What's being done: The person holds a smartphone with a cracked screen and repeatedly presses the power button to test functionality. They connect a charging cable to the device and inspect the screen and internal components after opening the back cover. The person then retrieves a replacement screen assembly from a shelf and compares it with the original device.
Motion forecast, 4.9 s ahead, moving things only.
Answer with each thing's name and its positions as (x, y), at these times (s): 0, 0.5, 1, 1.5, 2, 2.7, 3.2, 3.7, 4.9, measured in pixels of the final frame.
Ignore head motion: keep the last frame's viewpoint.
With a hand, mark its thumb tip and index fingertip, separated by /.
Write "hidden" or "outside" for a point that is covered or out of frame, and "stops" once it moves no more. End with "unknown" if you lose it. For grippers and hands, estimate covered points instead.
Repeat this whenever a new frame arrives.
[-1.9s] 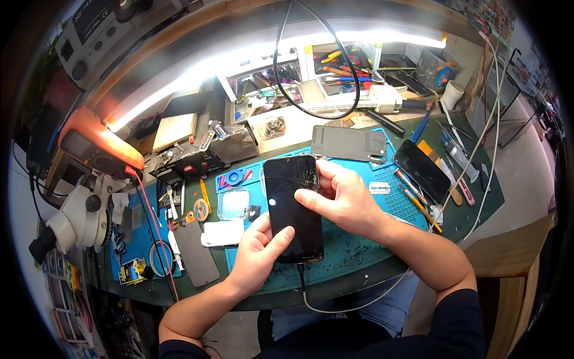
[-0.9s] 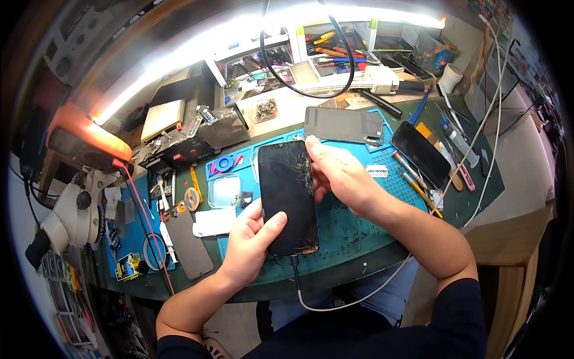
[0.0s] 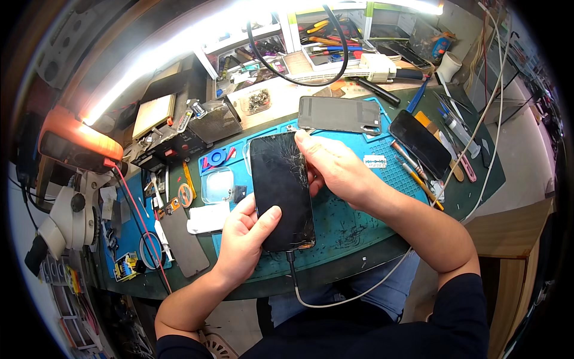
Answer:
black smartphone with cracked screen: (283, 192) (282, 193) (283, 191) (282, 189) (282, 190) (280, 191) (264, 181) stops
left hand: (278, 211)/(282, 188) (276, 209)/(283, 188) (273, 206)/(283, 188) (275, 208)/(282, 186) (273, 206)/(282, 187) (275, 209)/(282, 188) (261, 205)/(265, 181) (264, 205)/(265, 178) unknown
right hand: (300, 134)/(289, 163) (300, 134)/(289, 163) (305, 129)/(293, 163) (289, 169)/(279, 155) (287, 169)/(283, 161) (284, 167)/(276, 158) (292, 158)/(279, 165) (294, 157)/(285, 166) (296, 156)/(289, 164)

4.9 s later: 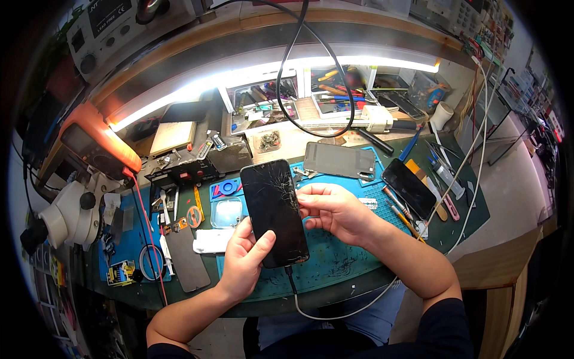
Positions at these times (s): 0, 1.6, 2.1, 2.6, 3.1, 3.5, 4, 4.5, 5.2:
black smartphone with cracked screen: (274, 214) (282, 218) (282, 218) (284, 220) (280, 216) (237, 196) (234, 196) (231, 196) (255, 293)
grey charging cable with black plug: (338, 318) (338, 318) (338, 318) (338, 318) (338, 318) (340, 313) (344, 311) (343, 313) (363, 287)
right hand: (302, 195)/(294, 201) (296, 201)/(294, 203) (296, 202)/(295, 204) (297, 202)/(297, 203) (297, 197)/(293, 200) (283, 240)/(280, 237) (278, 245)/(279, 242) (278, 244)/(278, 242) (306, 234)/(297, 228)

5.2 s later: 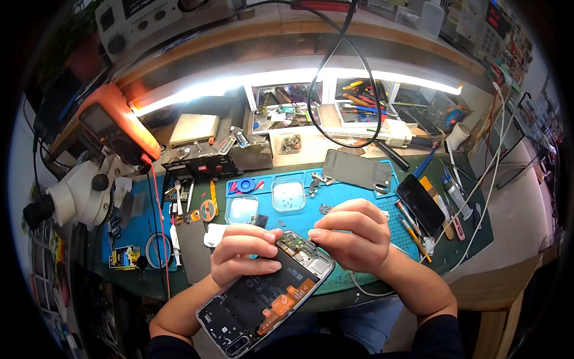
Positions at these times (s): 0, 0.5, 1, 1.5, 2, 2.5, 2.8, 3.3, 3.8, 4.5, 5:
black smartphone with cracked screen: (266, 293) (266, 294) (269, 293) (273, 295) (277, 296) (278, 301) (280, 300) (284, 292) (264, 221) (288, 200) (259, 184)
grey charging cable with black plug: (372, 295) (370, 298) (370, 299) (368, 301) (369, 297) (368, 298) (368, 297) (373, 292) (363, 315) (361, 334) (363, 322)
left hand: (287, 269)/(279, 263) (287, 267)/(280, 259) (291, 273)/(287, 256) (293, 278)/(292, 258) (298, 273)/(289, 253) (295, 274)/(290, 256) (295, 272)/(293, 252) (291, 265)/(290, 247) (297, 252)/(299, 225) (297, 240)/(297, 221) (281, 221)/(279, 209)
right hand: (322, 239)/(316, 233) (325, 241)/(316, 235) (318, 256)/(309, 243) (319, 255)/(318, 248) (313, 257)/(317, 252) (313, 260)/(315, 255) (313, 255)/(315, 250) (320, 241)/(317, 233) (316, 237)/(305, 201) (308, 221)/(303, 208) (301, 232)/(300, 234)

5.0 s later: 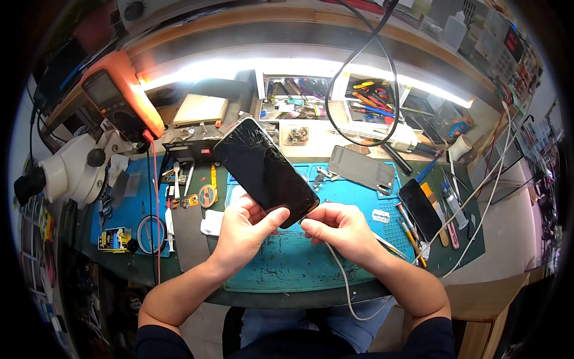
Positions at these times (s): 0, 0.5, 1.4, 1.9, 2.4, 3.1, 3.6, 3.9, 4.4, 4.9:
black smartphone with cracked screen: (266, 172) (264, 178) (288, 190) (294, 198) (296, 197) (261, 167) (297, 209) (311, 226) (305, 224) (300, 221)
grey charging cable with black plug: (361, 320) (359, 321) (359, 332) (359, 332) (359, 332) (363, 317) (406, 297) (398, 311) (423, 291) (473, 324)
left hand: (287, 212)/(285, 200) (284, 213)/(281, 202) (297, 233)/(298, 212) (301, 239)/(298, 220) (303, 238)/(303, 216) (279, 204)/(276, 189) (311, 250)/(308, 228) (318, 268)/(316, 244) (314, 265)/(311, 237) (309, 259)/(305, 231)
right hand: (305, 225)/(303, 226) (298, 225)/(299, 229) (329, 199)/(321, 175) (332, 206)/(318, 182) (329, 201)/(321, 183) (306, 218)/(300, 217) (325, 265)/(336, 254) (330, 282)/(344, 277) (330, 278)/(340, 272) unknown

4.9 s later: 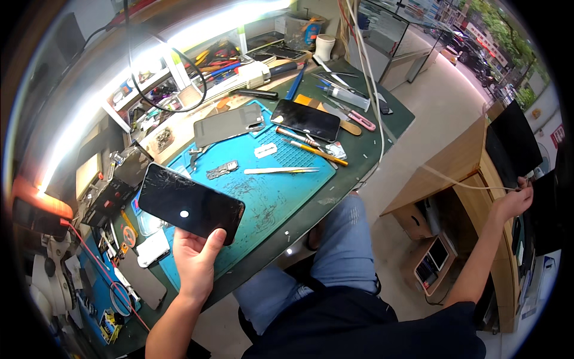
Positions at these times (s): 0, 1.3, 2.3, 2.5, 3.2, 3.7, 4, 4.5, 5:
black smartphone with cracked screen: (191, 204) (191, 199) (186, 199) (179, 198) (173, 198) (176, 198) (178, 198) (189, 198) (201, 198)
white multi-head charging cable: (382, 144) (412, 163) (403, 158) (370, 237) (331, 204) (355, 189) (365, 185) (390, 178) (386, 174)
left hand: (220, 231)/(205, 209) (225, 227)/(209, 204) (217, 226)/(202, 206) (207, 220)/(196, 204) (192, 218)/(191, 203) (201, 220)/(192, 203) (208, 225)/(194, 206) (217, 227)/(204, 206) (224, 234)/(214, 206)
right hand: (530, 191)/(525, 181) (406, 221)/(406, 219) (342, 216)/(335, 203) (268, 224)/(259, 226) (239, 227)/(227, 226) (236, 227)/(225, 216) (237, 226)/(231, 221) (240, 229)/(235, 224) (268, 200)/(261, 186)

